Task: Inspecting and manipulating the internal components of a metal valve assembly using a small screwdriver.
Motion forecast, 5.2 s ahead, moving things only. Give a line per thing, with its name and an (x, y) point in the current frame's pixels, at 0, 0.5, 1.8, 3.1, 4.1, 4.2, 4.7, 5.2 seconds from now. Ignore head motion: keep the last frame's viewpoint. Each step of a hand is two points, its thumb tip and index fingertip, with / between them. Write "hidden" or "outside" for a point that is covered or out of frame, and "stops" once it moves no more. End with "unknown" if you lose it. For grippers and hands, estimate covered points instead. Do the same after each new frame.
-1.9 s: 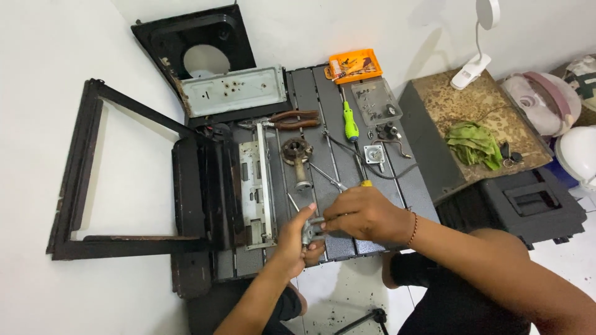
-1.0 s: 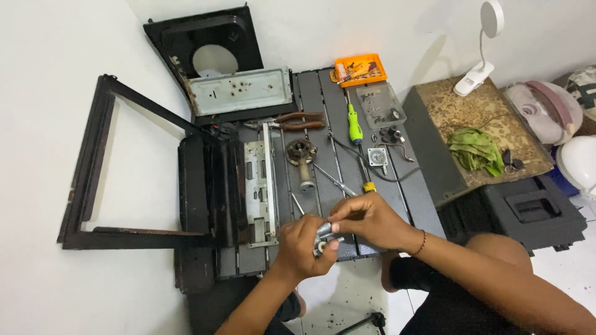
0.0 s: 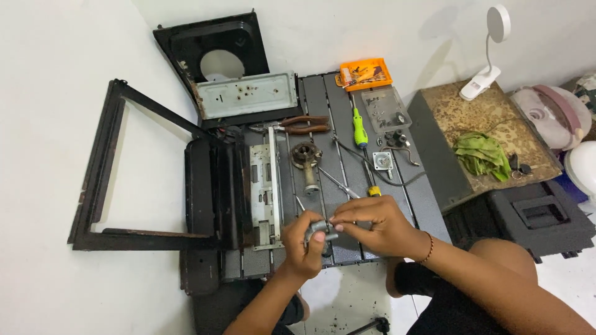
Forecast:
grey metal valve body: (320, 231) (322, 234) (332, 245) (320, 237) (315, 238) (314, 239) (324, 241) (327, 242)
left hand: (321, 234)/(325, 233) (321, 232)/(327, 237) (329, 230)/(327, 252) (311, 219)/(323, 234) (310, 207)/(325, 229) (309, 209)/(323, 230) (324, 245)/(326, 246) (334, 247)/(326, 238)
right hand: (335, 228)/(330, 222) (337, 230)/(332, 226) (340, 241)/(355, 237) (335, 234)/(332, 228) (334, 230)/(333, 236) (333, 232)/(332, 238) (329, 242)/(331, 239) (333, 235)/(338, 237)

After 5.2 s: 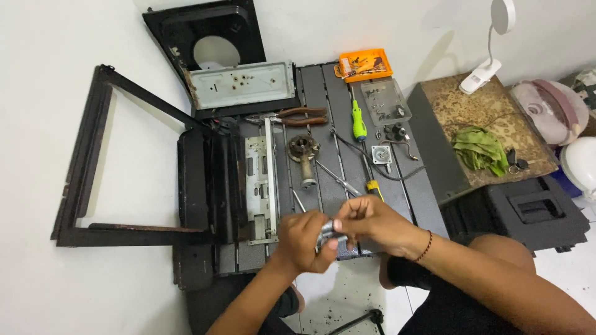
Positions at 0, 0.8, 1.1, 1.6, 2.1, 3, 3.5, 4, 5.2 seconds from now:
grey metal valve body: (327, 234) (323, 231) (319, 229) (312, 230) (316, 230) (314, 232) (311, 226) (309, 222) (307, 223)
small coil spring: hidden (332, 220) (332, 216) (379, 169) (395, 135) hidden hidden hidden hidden
left hand: (334, 240)/(326, 231) (311, 227)/(329, 227) (303, 218)/(326, 223) (294, 214)/(321, 221) (301, 215)/(326, 225) (299, 211)/(325, 226) (300, 212)/(324, 219) (298, 206)/(325, 213) (290, 203)/(321, 207)
right hand: (333, 228)/(338, 229) (333, 225)/(330, 216) (339, 219)/(335, 218) (380, 174)/(381, 172) (396, 138)/(397, 132) (388, 97)/(385, 99) (391, 99)/(390, 95) (391, 129)/(390, 127) (383, 134)/(381, 127)

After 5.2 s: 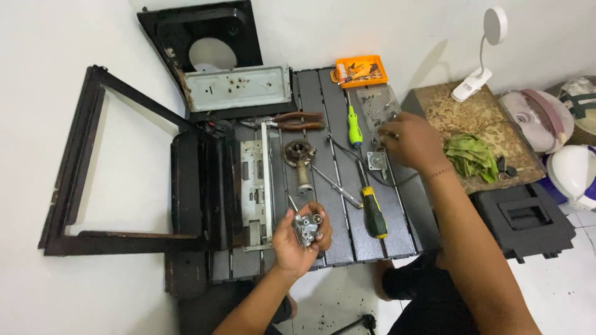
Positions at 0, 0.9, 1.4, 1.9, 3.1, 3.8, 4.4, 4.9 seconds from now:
grey metal valve body: (306, 229) (309, 230) (310, 230) (314, 234) (330, 242) (322, 239) (312, 238) (312, 239)
left hand: (290, 209)/(321, 213) (297, 214)/(322, 222) (297, 214)/(322, 223) (303, 217)/(327, 226) (333, 221)/(332, 227) (322, 219)/(328, 221) (314, 215)/(317, 218) (315, 217)/(315, 221)
right hand: (382, 140)/(380, 133) (375, 140)/(367, 139) (377, 139)/(372, 140) (378, 143)/(376, 146) (332, 223)/(334, 225) (329, 212)/(324, 218) (319, 242)/(320, 241) (321, 245)/(313, 244)

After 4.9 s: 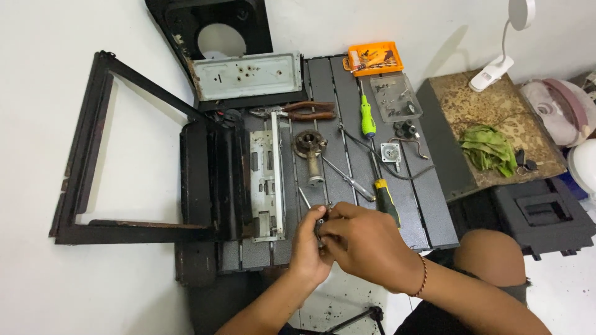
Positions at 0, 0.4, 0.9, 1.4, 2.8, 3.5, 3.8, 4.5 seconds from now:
right hand: (330, 237)/(322, 237) (329, 236)/(324, 234) (339, 233)/(327, 223) (335, 204)/(327, 200) (327, 236)/(325, 234) (330, 244)/(326, 236) (321, 239)/(324, 237) (320, 243)/(325, 237)

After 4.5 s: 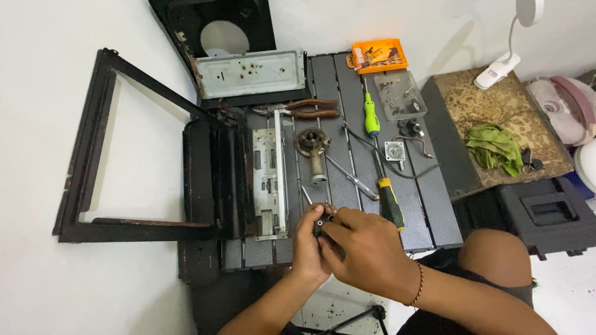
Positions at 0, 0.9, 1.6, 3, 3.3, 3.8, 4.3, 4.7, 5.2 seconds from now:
grey metal valve body: (320, 227) (333, 232) (337, 232) (327, 219) stops
left hand: (321, 208)/(325, 212) (339, 213)/(342, 218) (344, 210)/(343, 214) (325, 206)/(330, 199) (329, 209)/(328, 205) (336, 211)/(329, 206) (339, 212)/(331, 210) (339, 213)/(329, 210) (338, 213)/(332, 204)
right hand: (324, 241)/(329, 235) (350, 203)/(335, 196) (348, 216)/(334, 213) (340, 206)/(331, 197) (339, 203)/(331, 194) (337, 207)/(328, 201) (338, 208)/(335, 201) (334, 211)/(336, 205) (337, 207)/(342, 200)

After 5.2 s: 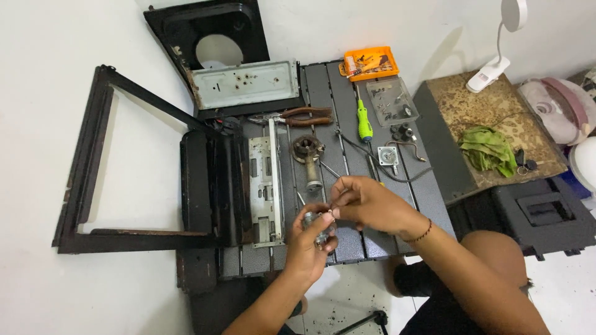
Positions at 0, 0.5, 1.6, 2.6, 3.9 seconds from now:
grey metal valve body: (319, 227) (324, 209) (321, 204) (313, 200) (315, 200)
left hand: (331, 219)/(325, 211) (318, 210)/(318, 195) (318, 208)/(321, 193) (310, 206)/(312, 189) (317, 210)/(316, 192)
right hand: (330, 214)/(334, 207) (338, 199)/(345, 189) (330, 201)/(332, 187) (350, 204)/(344, 201) (329, 228)/(323, 226)

